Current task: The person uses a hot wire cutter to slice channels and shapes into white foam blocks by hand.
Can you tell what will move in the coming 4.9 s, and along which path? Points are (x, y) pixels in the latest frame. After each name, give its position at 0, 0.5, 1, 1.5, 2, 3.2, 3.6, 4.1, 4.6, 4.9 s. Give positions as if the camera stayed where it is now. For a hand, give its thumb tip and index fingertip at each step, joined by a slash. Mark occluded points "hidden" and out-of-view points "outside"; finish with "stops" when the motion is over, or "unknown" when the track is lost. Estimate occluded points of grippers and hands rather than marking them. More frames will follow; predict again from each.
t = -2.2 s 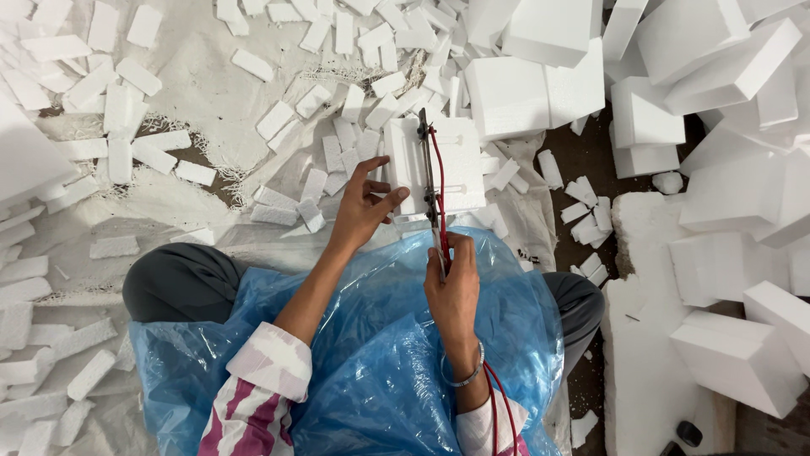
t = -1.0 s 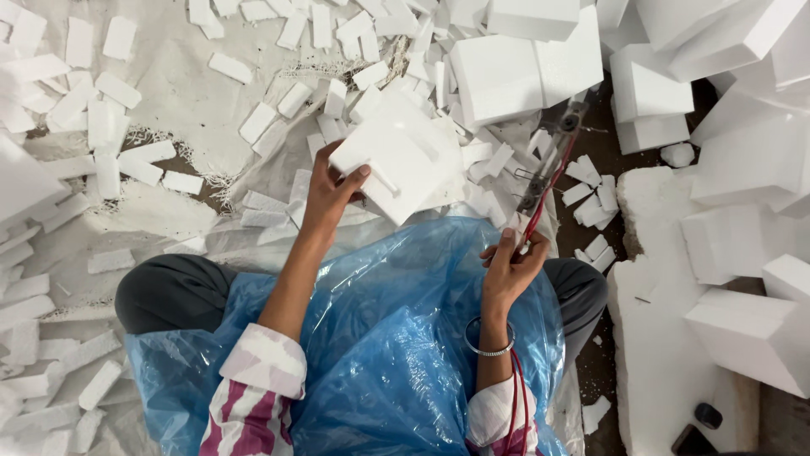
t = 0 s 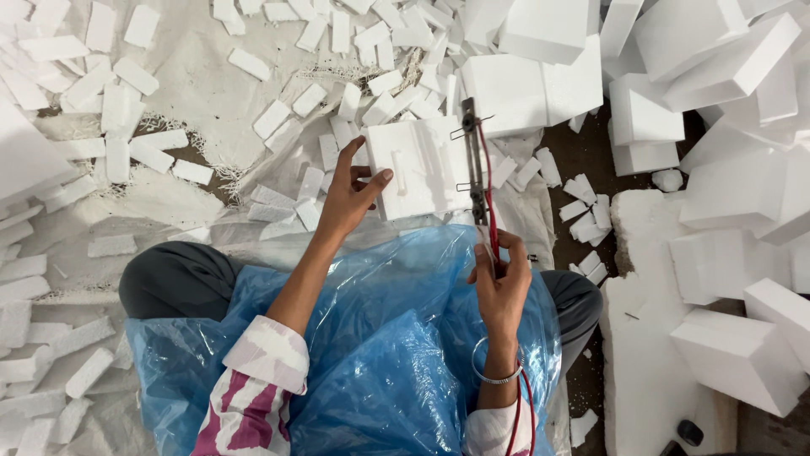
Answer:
hot wire cutter with red cable: (478, 184) (464, 185) (454, 189) (434, 187) (418, 188) (569, 175) (608, 139) (640, 167) (650, 163) (643, 170)
square white foam block: (419, 167) (418, 168) (421, 169) (424, 165) (426, 163) (413, 161) (395, 164) (249, 115) (18, 38) outside
small white foam strip: hidden hidden hidden hidden hidden hidden hidden hidden (381, 277) (346, 262)
left hand: (390, 173)/(359, 137) (390, 173)/(361, 139) (387, 187)/(364, 146) (387, 186)/(364, 146) (390, 184)/(366, 145) (368, 167)/(361, 134) (357, 170)/(350, 130) (185, 257)/(147, 208) (428, 307)/(432, 268) (234, 123)/(217, 99)
right hand: (481, 245)/(490, 238) (466, 241)/(478, 234) (456, 243)/(465, 237) (440, 246)/(451, 240) (426, 250)/(437, 242) (547, 240)/(550, 244) (580, 192)/(585, 197) (604, 210)/(606, 219) (611, 208)/(617, 214) (602, 207)/(612, 213)

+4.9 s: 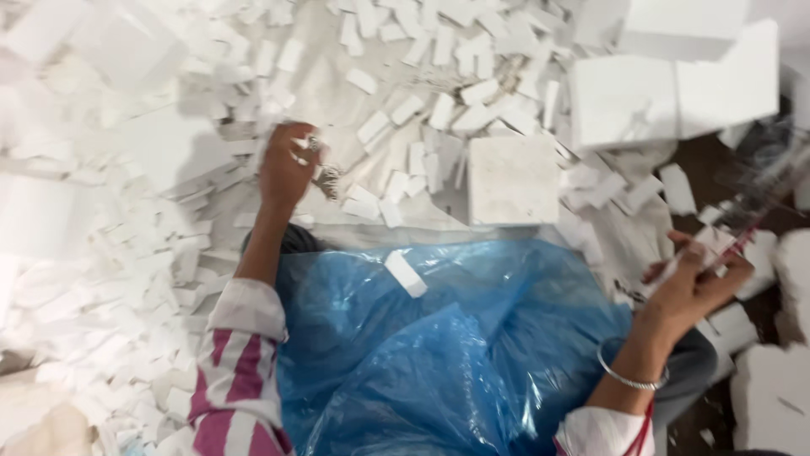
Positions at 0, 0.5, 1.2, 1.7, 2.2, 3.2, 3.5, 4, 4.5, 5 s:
hot wire cutter with red cable: (753, 203) (721, 211) (713, 203) (707, 198) (730, 215) (726, 210) (689, 193) (594, 172) stops
square white foam block: (623, 101) (623, 101) (623, 101) (623, 101) (623, 101) (589, 100) (512, 130) (476, 168) (479, 168) (485, 167)
large white foam block: (175, 149) (175, 149) outside hidden hidden hidden hidden hidden hidden hidden
small white foam strip: (405, 272) (405, 272) (405, 272) (393, 294) hidden hidden hidden hidden hidden hidden
left hand: (320, 149)/(309, 130) (180, 175)/(118, 192) (14, 216)/(5, 193) (375, 303)/(410, 290) (503, 181)/(501, 152) (565, 97)/(536, 82) (467, 151)/(448, 134) (436, 194)/(431, 194) (442, 194)/(430, 170) (449, 196)/(438, 172)
right hand: (694, 246)/(709, 254) (677, 253)/(697, 257) (655, 216)/(664, 216) (661, 259)/(685, 255) (680, 256)/(681, 263) (668, 245)/(676, 254) (646, 238)/(649, 243) (562, 221)/(569, 225) (558, 218)/(564, 220) (559, 217)/(567, 218)

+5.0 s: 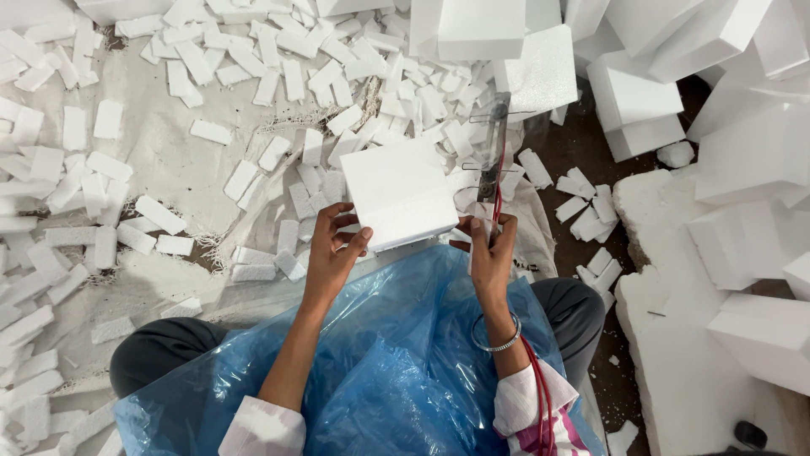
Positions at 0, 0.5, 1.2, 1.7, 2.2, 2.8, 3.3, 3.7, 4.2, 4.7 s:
hot wire cutter with red cable: (492, 171) (516, 176) (457, 206) (443, 206) (437, 210) (409, 218) (392, 219) (394, 214) (535, 175) (535, 184)
square white foam block: (399, 193) (398, 196) (402, 197) (402, 195) (402, 195) (402, 194) (400, 195) (400, 193) (396, 212) (399, 198)
left hand: (371, 230)/(351, 205) (371, 230)/(351, 202) (379, 231)/(350, 195) (378, 231)/(346, 193) (379, 231)/(357, 198) (380, 230)/(358, 199) (379, 231)/(357, 199) (378, 227)/(358, 201) (362, 225)/(352, 204) (326, 209)/(325, 188)
right hand: (478, 220)/(485, 219) (505, 245)/(514, 245) (461, 270)/(470, 261) (452, 267)/(463, 258) (443, 265)/(455, 256) (416, 276)/(428, 266) (404, 278)/(415, 269) (404, 279)/(415, 271) (511, 237)/(524, 232) (514, 238)/(523, 241)

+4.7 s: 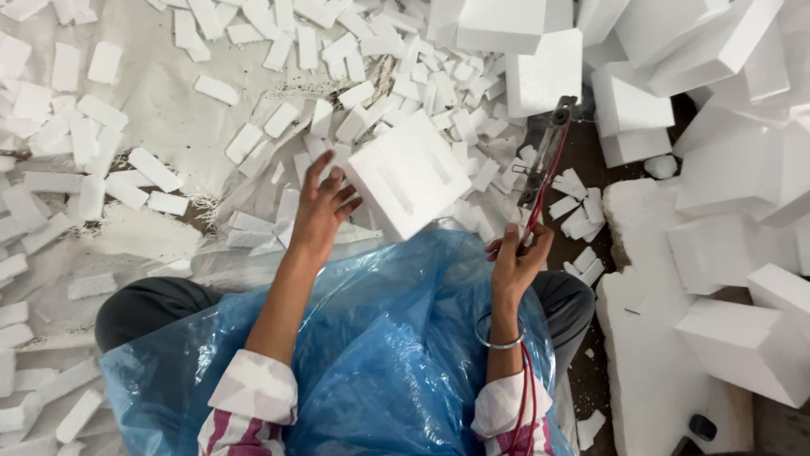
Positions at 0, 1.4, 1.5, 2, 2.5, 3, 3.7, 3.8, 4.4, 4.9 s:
hot wire cutter with red cable: (540, 175) (451, 171) (449, 170) (450, 176) (441, 180) (421, 186) (398, 193) (397, 195) (495, 170) (493, 168)
square white foam block: (409, 174) (398, 172) (399, 173) (399, 172) (402, 168) (402, 170) (402, 171) (402, 170) (404, 184) (403, 190)
left hand: (335, 176)/(330, 155) (370, 189)/(339, 158) (370, 188)/(338, 158) (371, 188)/(339, 159) (372, 193)/(339, 161) (372, 190)/(340, 160) (372, 191)/(341, 161) (372, 192)/(341, 160) (366, 192)/(350, 161) (410, 227)/(394, 184)
right hand: (515, 225)/(522, 229) (463, 235)/(470, 227) (463, 235)/(470, 226) (465, 235)/(472, 227) (455, 235)/(465, 229) (436, 244)/(447, 236) (417, 255)/(427, 247) (414, 255)/(426, 248) (476, 244)/(484, 242) (444, 218)/(476, 221)

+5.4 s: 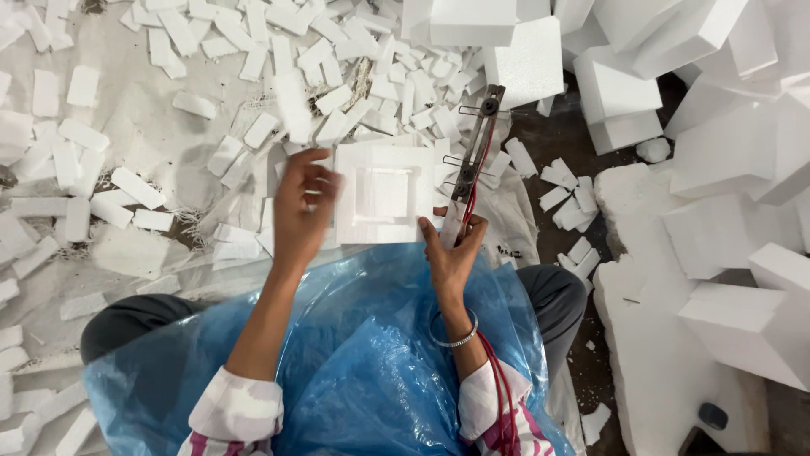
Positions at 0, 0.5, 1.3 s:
left hand: (341, 183)/(330, 156) (323, 161)/(297, 133) (316, 185)/(297, 157)
right hand: (422, 219)/(456, 218) (425, 219)/(458, 216) (465, 222)/(474, 219)

